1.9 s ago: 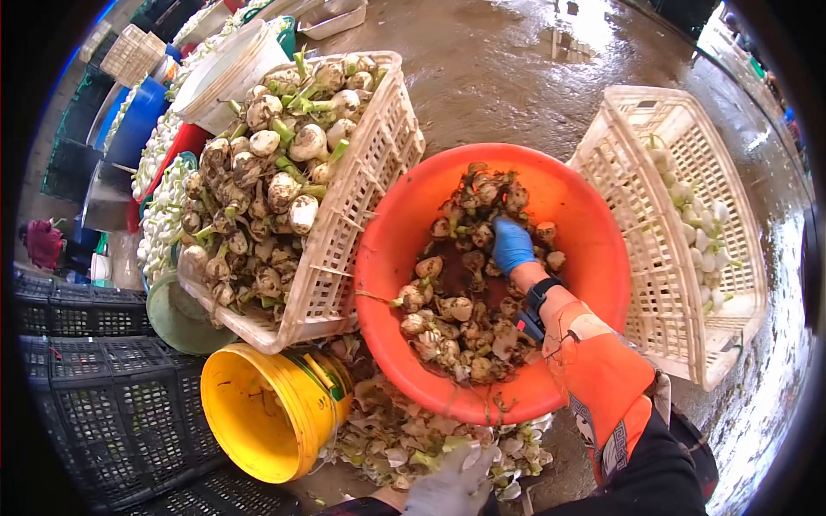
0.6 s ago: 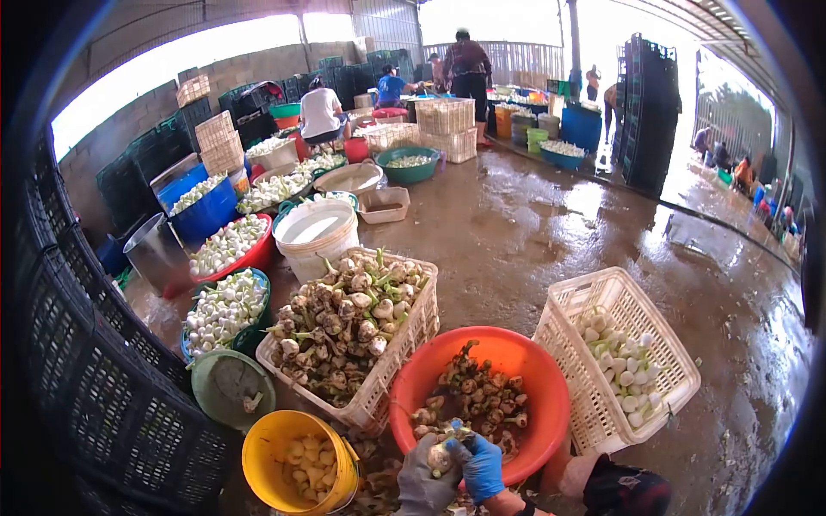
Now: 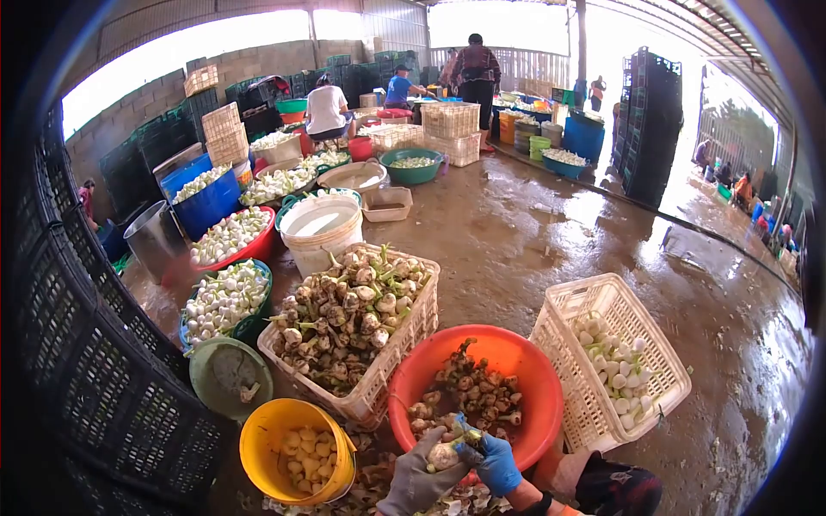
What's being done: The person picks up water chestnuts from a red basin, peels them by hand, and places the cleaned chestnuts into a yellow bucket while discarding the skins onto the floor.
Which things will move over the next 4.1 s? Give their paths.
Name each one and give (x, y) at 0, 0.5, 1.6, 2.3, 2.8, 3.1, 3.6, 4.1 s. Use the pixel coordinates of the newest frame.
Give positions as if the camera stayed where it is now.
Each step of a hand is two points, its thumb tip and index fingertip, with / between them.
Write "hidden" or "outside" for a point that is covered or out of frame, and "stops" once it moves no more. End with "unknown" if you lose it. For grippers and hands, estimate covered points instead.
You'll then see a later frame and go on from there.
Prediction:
large garlic bulb with green stem: (444, 455) (454, 442) (462, 469) (470, 456) (432, 451) (448, 447) hidden hidden
small garlic bulb: hidden (443, 475) hidden (449, 488) (419, 479) (435, 476) (470, 441) hidden
left hand: (465, 460)/(453, 432) (454, 457)/(454, 437) (478, 479)/(474, 440) (455, 460)/(466, 444) (398, 438)/(431, 433) (447, 455)/(446, 439) (463, 417)/(478, 415) (328, 428)/(349, 413)
right hand: (456, 447)/(453, 426) (476, 434)/(474, 418) (480, 471)/(470, 458) (492, 473)/(488, 458) (506, 457)/(496, 469) (473, 456)/(475, 422) (574, 373)/(563, 370) (487, 380)/(483, 378)

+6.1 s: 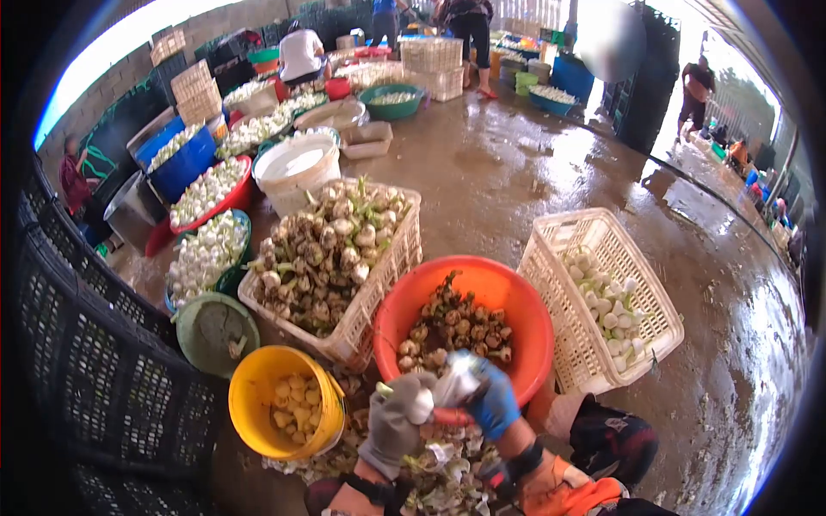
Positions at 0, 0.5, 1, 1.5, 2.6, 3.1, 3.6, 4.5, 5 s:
garlic bulb with green stem: (418, 404) (426, 391) (429, 403) (409, 383) hidden hidden hidden hidden hidden
garlic bulb with green stem: hidden hidden hidden hidden hidden hidden (451, 317) (419, 406) (423, 393)
left hand: (417, 390)/(433, 385) (440, 386)/(436, 362) (455, 394)/(445, 370) (386, 373)/(410, 354) (457, 403)/(453, 397) (459, 406)/(458, 397) (448, 394)/(431, 381) (445, 420)/(421, 383) (387, 381)/(409, 382)
right hand: (469, 370)/(453, 356) (454, 400)/(453, 389) (454, 405)/(455, 404) (525, 384)/(504, 389) (469, 319)/(470, 309) (478, 309)/(475, 299) (465, 315)/(464, 307) (440, 401)/(439, 369) (445, 396)/(439, 376)

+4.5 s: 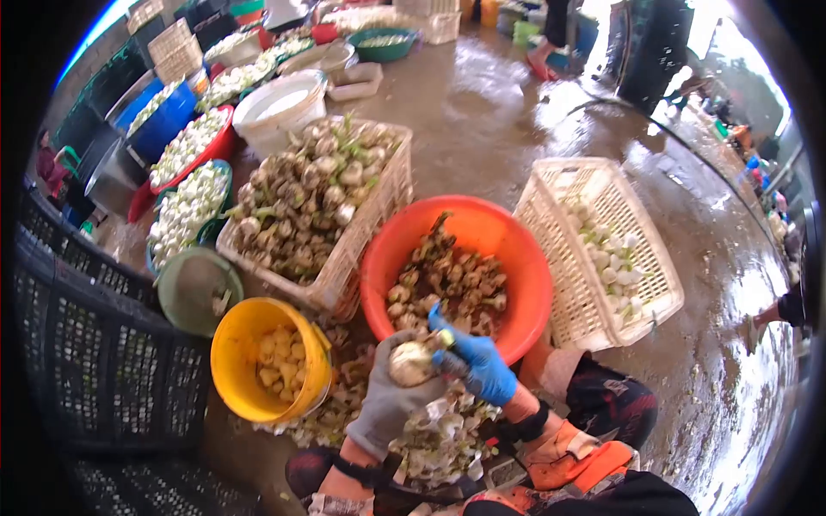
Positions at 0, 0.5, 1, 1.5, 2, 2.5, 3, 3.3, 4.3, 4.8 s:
garlic bulb with green stem: (412, 362) (415, 348) (409, 382) (398, 377) (429, 347) (422, 348) (622, 254) hidden hidden hidden
left hand: (441, 380)/(413, 335) (374, 334)/(400, 335) (419, 368)/(417, 348) (365, 344)/(403, 321) (405, 341)/(428, 327) (404, 350)/(422, 328) (462, 375)/(460, 370) (461, 365)/(455, 352) (446, 365)/(426, 330) (388, 346)/(442, 347)
right hand: (435, 357)/(433, 319) (440, 351)/(434, 328) (499, 352)/(474, 332) (459, 392)/(450, 375) (488, 330)/(475, 322) (451, 415)/(447, 368) (581, 277)/(568, 262) (451, 249)/(457, 247) (446, 335)/(441, 316) (447, 342)/(441, 316)

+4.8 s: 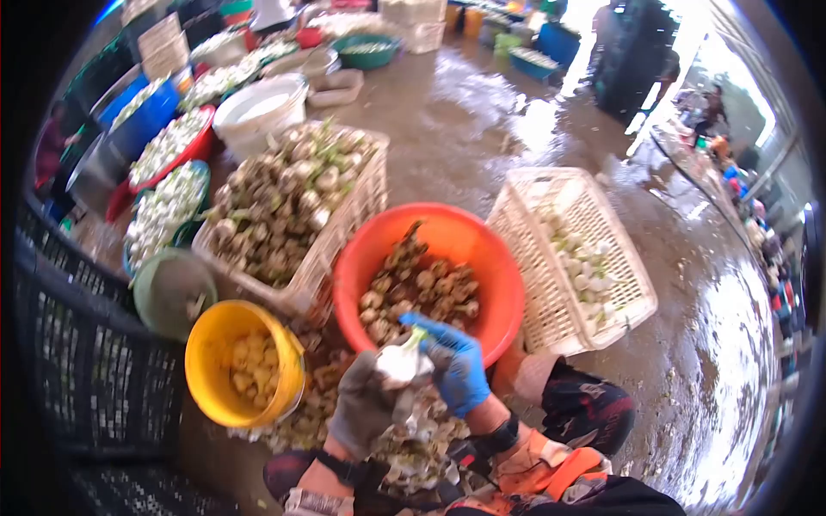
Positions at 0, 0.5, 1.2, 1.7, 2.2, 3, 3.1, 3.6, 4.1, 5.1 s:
garlic bulb with green stem: (399, 364) (398, 354) (385, 366) (373, 376) (398, 369) hidden hidden hidden hidden hidden
garlic bulb with green stem: hidden hidden hidden hidden hidden (423, 279) (425, 278) (395, 345) (396, 356) (384, 356)
left hand: (361, 347)/(414, 349) (372, 334)/(399, 327) (391, 346)/(390, 331) (366, 346)/(374, 315) (390, 354)/(391, 330) (422, 356)/(419, 346) (422, 357)/(419, 347) (417, 356)/(389, 322) (420, 371)/(400, 325) (393, 373)/(380, 314)
right hand: (419, 345)/(413, 319) (435, 349)/(418, 333) (404, 372)/(405, 369) (470, 373)/(451, 377) (412, 400)/(415, 352) (428, 280)/(420, 271) (431, 277)/(427, 268) (407, 324)/(398, 309) (417, 356)/(410, 319) (440, 342)/(427, 328)

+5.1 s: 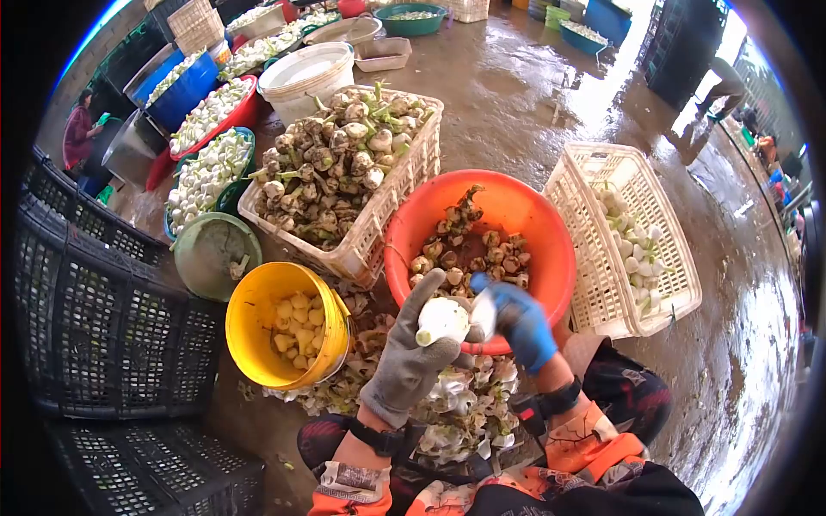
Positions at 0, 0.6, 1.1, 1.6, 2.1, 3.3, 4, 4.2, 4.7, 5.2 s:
garlic bulb with green stem: (443, 321) (452, 327) (457, 332) (458, 327) (595, 230) hidden hidden hidden hidden hidden
garlic bulb with green stem: hidden hidden hidden hidden hidden (433, 310) (444, 334) (464, 316) (427, 338) (412, 334)
left hand: (452, 340)/(440, 277) (438, 316)/(459, 295) (469, 338)/(459, 289) (478, 339)/(452, 280) (454, 313)/(457, 309) (456, 315)/(419, 284) (407, 296)/(476, 320) (414, 301)/(441, 301) (436, 314)/(435, 281) (380, 292)/(426, 267)
right hand: (496, 312)/(483, 295) (478, 338)/(471, 316) (480, 341)/(472, 326) (489, 347)/(475, 333) (603, 245)/(586, 226) (450, 290)/(442, 281) (471, 318)/(458, 310) (493, 316)/(490, 301) (552, 325)/(535, 311) (509, 345)/(493, 346)

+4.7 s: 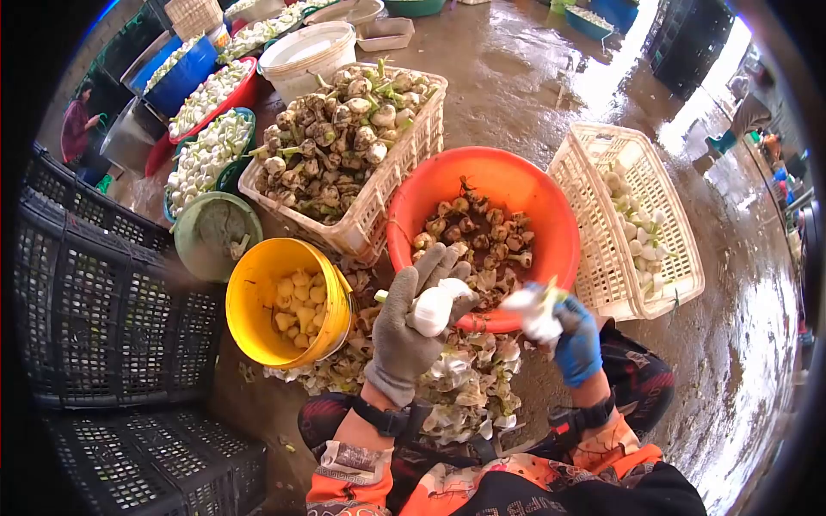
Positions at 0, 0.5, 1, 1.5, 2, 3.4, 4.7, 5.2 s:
garlic bulb with green stem: (432, 311) (417, 306) (442, 309) (414, 289) (435, 299) hidden hidden hidden
left hand: (442, 285)/(441, 252) (385, 263)/(432, 237) (468, 306)/(467, 269) (378, 268)/(406, 255) (416, 282)/(434, 275) (486, 298)/(485, 296) (491, 328)/(469, 268) (460, 282)/(475, 278)
right hand: (559, 301)/(542, 286) (517, 317)/(500, 320) (466, 323)/(459, 286) (516, 315)/(512, 321) (458, 315)/(453, 300) (512, 274)/(516, 274) (503, 295)/(494, 263) (497, 297)/(492, 280)

